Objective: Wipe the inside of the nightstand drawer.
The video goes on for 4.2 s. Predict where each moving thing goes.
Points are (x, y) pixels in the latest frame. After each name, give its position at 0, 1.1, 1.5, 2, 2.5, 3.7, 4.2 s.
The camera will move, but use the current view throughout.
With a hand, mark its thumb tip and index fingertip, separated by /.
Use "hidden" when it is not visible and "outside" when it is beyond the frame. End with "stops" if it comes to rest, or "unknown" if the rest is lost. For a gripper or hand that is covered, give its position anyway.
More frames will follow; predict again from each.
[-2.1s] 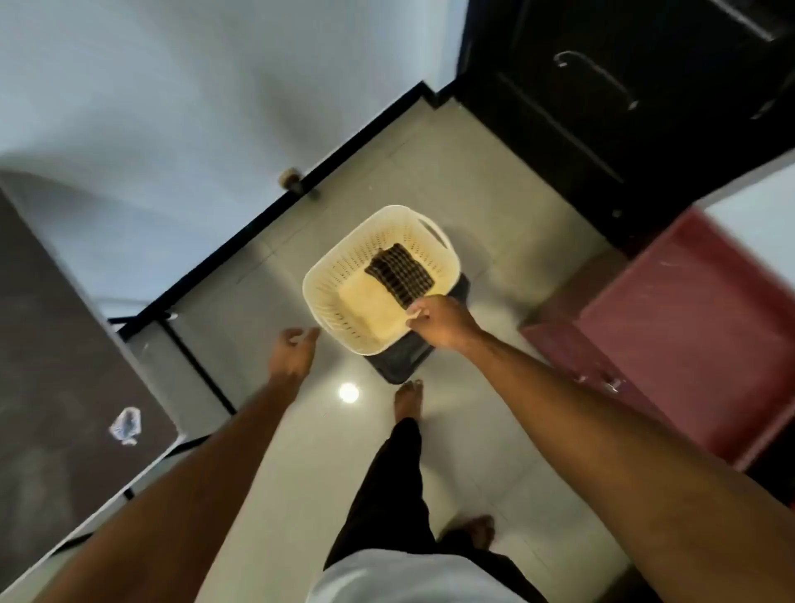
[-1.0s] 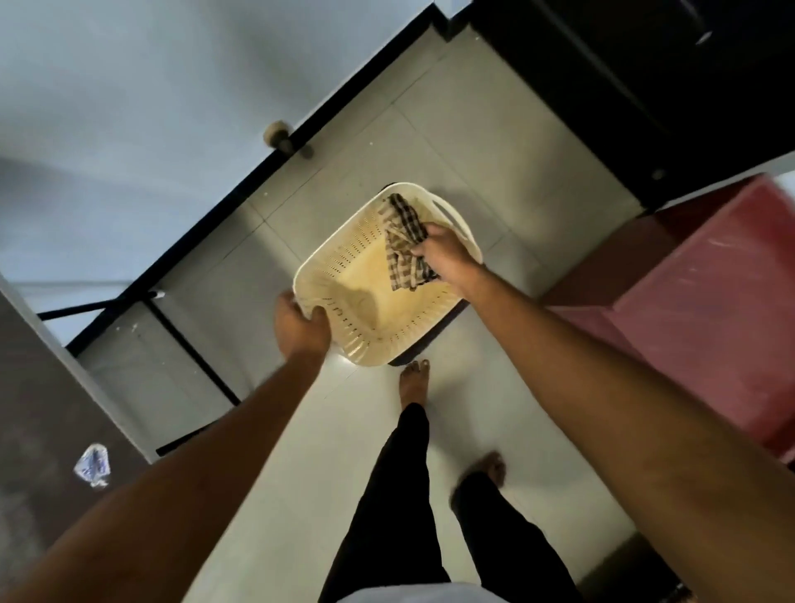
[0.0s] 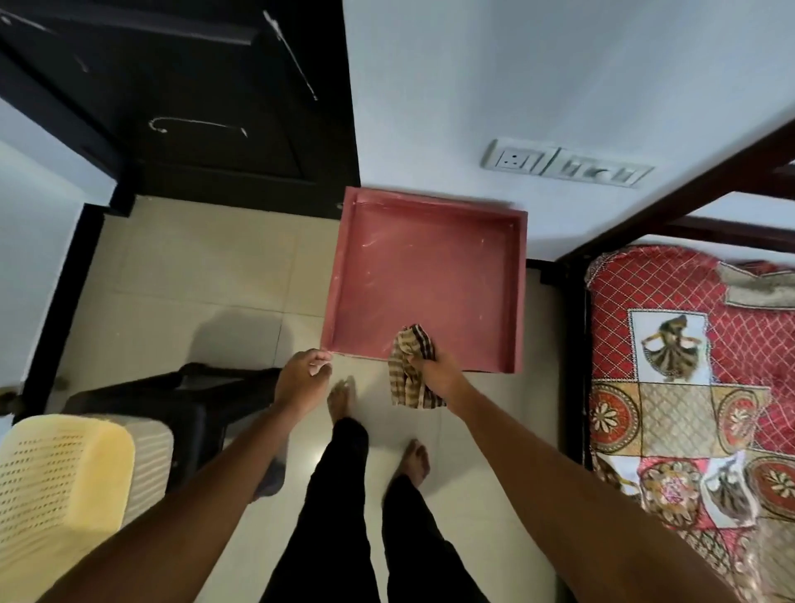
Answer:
brown checkered cloth: (414, 367) (338, 234) (330, 257) (320, 329) (334, 270) (382, 190) (385, 190)
left hand: (323, 364)/(332, 359) (307, 336)/(314, 322) (311, 346)/(327, 327) (299, 317)/(307, 311) (299, 302)/(304, 301) (350, 212)/(345, 211) (347, 221)/(348, 213)
right hand: (406, 355)/(411, 342) (339, 252)/(330, 239) (327, 283)/(321, 261) (321, 350)/(315, 333) (336, 286)/(339, 270) (389, 212)/(389, 187) (402, 209)/(400, 194)

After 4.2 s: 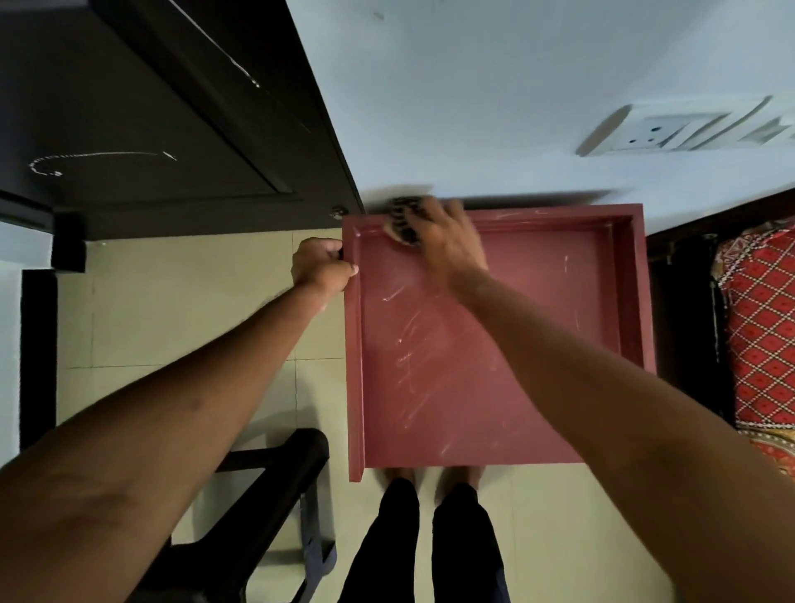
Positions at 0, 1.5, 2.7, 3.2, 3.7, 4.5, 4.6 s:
brown checkered cloth: (406, 220) (639, 285) (663, 450) (655, 445) (657, 446) (588, 397) (557, 376)
left hand: (354, 271)/(353, 259) (591, 278)/(598, 206) (637, 314)/(623, 305) (644, 320)/(615, 299) (635, 334)/(614, 314) (457, 328)/(463, 338) (392, 332)/(405, 341)
right hand: (437, 243)/(430, 216) (649, 311)/(637, 290) (672, 472)/(655, 439) (673, 472)/(660, 439) (665, 470)/(658, 437) (593, 421)/(600, 385) (550, 393)/(555, 357)

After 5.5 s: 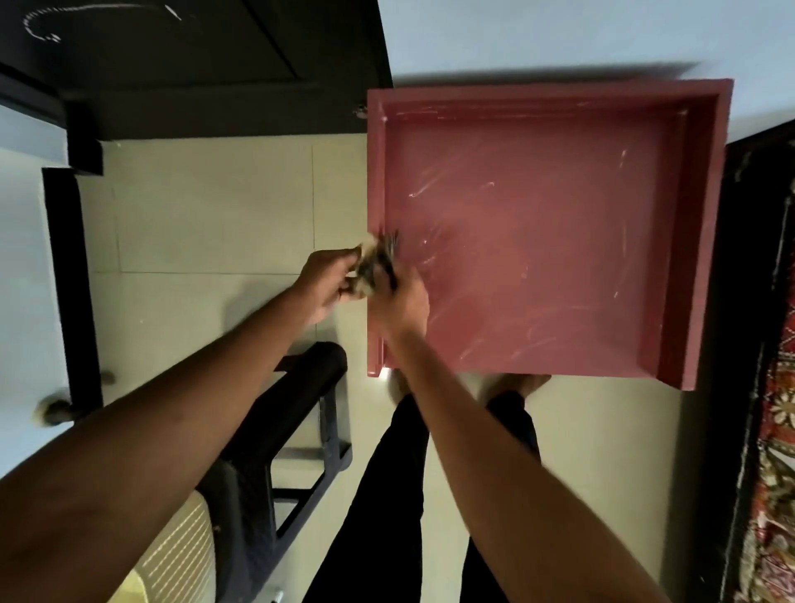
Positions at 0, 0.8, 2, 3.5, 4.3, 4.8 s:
brown checkered cloth: (375, 264) (376, 224) (401, 358) (432, 188) (444, 322) (458, 343)
left hand: (366, 253)/(374, 259) (354, 239)/(369, 242) (364, 269)/(381, 278) (369, 201)/(382, 239) (363, 230)/(374, 248) (365, 225)/(376, 248)
right hand: (384, 268)/(382, 268) (382, 214)/(376, 221) (411, 381)/(410, 353) (413, 244)/(407, 210) (413, 324)/(424, 285) (425, 368)/(442, 329)

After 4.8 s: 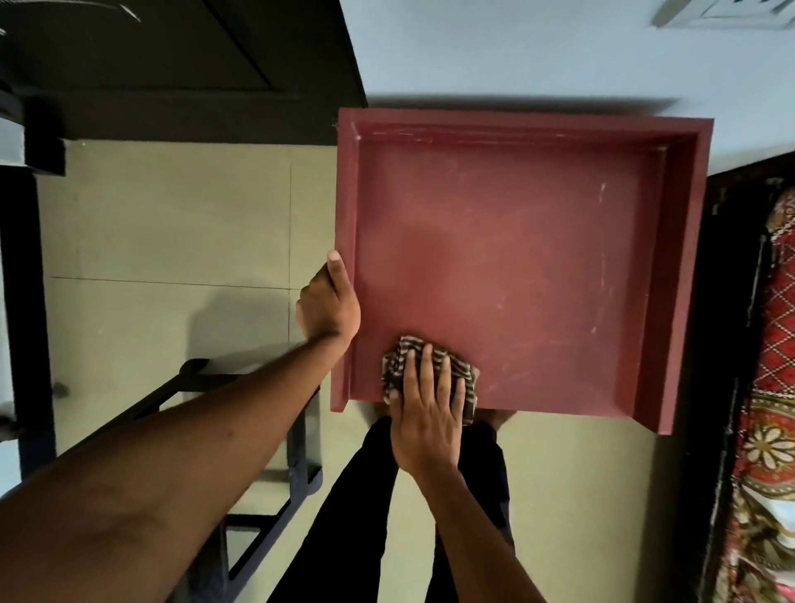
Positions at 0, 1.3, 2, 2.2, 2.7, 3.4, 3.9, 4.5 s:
brown checkered cloth: (429, 377) (569, 173) (575, 227) (494, 268) (542, 326) (594, 295) (584, 365) (504, 378)
left hand: (331, 250)/(345, 272) (344, 249)/(331, 239) (437, 333)/(449, 210) (439, 334)/(450, 211) (443, 337)/(452, 213) (443, 386)/(462, 263) stops
right hand: (393, 403)/(412, 362) (556, 196)/(560, 160) (545, 238)/(569, 205) (481, 294)/(476, 252) (530, 335)/(532, 296) (560, 301)/(584, 268) (527, 375)/(550, 339) (481, 408)/(485, 366)

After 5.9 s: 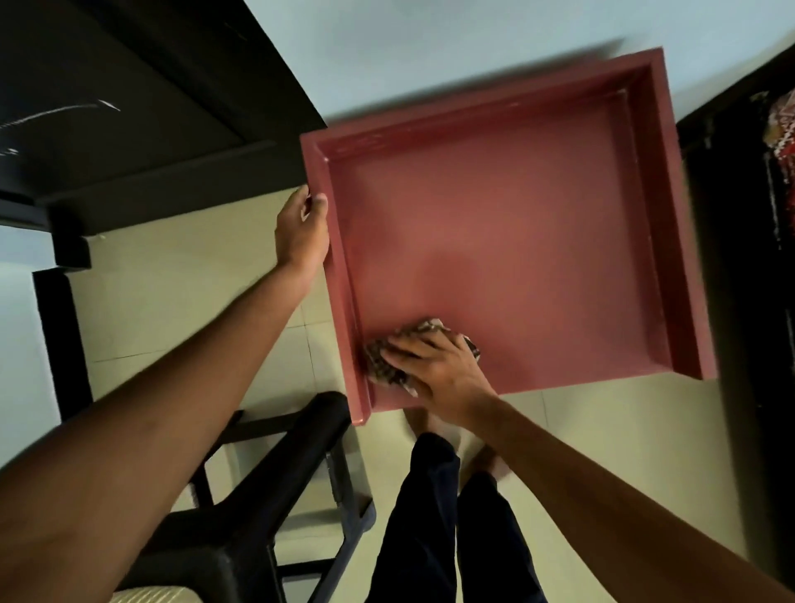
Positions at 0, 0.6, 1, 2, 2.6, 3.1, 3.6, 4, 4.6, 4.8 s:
brown checkered cloth: (416, 353) (337, 166) (468, 134) (353, 157) (486, 131) (610, 128) (609, 161) (653, 363) (635, 361) (582, 280)
left hand: (322, 195)/(328, 195) (313, 156)/(305, 135) (313, 154)/(298, 131) (311, 157)/(289, 132) (468, 191)/(455, 126) (569, 265)/(534, 158) (575, 287)/(530, 192) (548, 314)/(520, 226) (449, 346)/(440, 312) (449, 395)/(428, 323)
right hand: (404, 367)/(381, 336) (353, 184)/(346, 163) (450, 149)/(456, 117) (378, 166)/(373, 164) (538, 129)/(527, 130) (634, 143)/(627, 134) (629, 157)/(623, 141) (656, 343)/(645, 324) (652, 362)/(635, 340) (579, 311)/(570, 277)

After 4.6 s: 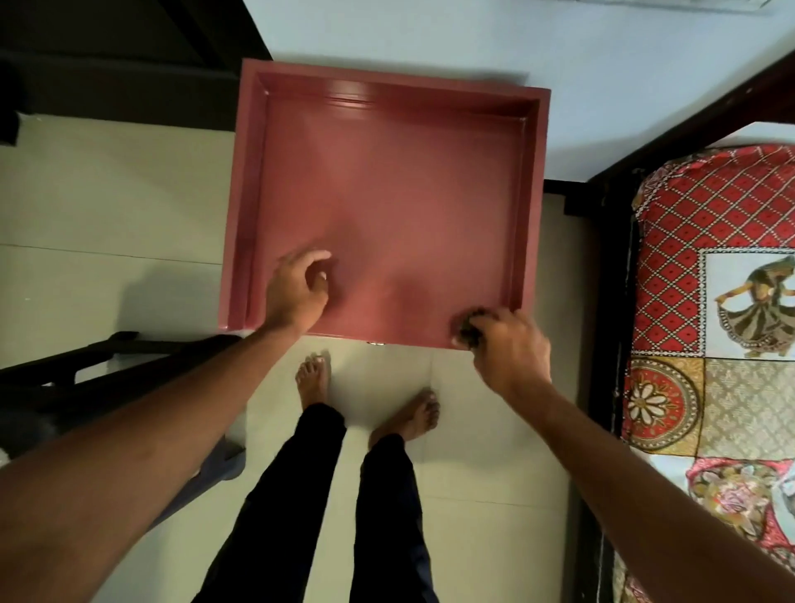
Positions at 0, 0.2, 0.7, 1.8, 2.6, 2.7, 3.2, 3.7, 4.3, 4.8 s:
brown checkered cloth: (470, 329) (451, 256) (449, 310) (470, 331) (347, 293) (339, 250) (292, 295) (328, 297) (461, 257) (455, 284)
left hand: (325, 281)/(326, 250) (318, 330)/(316, 261) (314, 334)/(319, 262) (316, 335)/(318, 260) (255, 230)/(228, 192) (248, 226)/(223, 189) (235, 218)/(222, 189) (235, 219)/(221, 188) (249, 227)/(231, 192) (365, 332)/(385, 234)
right hand: (480, 331)/(475, 313) (442, 282)/(443, 252) (427, 321)/(442, 292) (455, 344)/(473, 317) (337, 310)/(325, 275) (327, 274)/(313, 241) (269, 314)/(256, 291) (312, 320)/(300, 296) (432, 269)/(454, 237) (432, 286)/(449, 259)

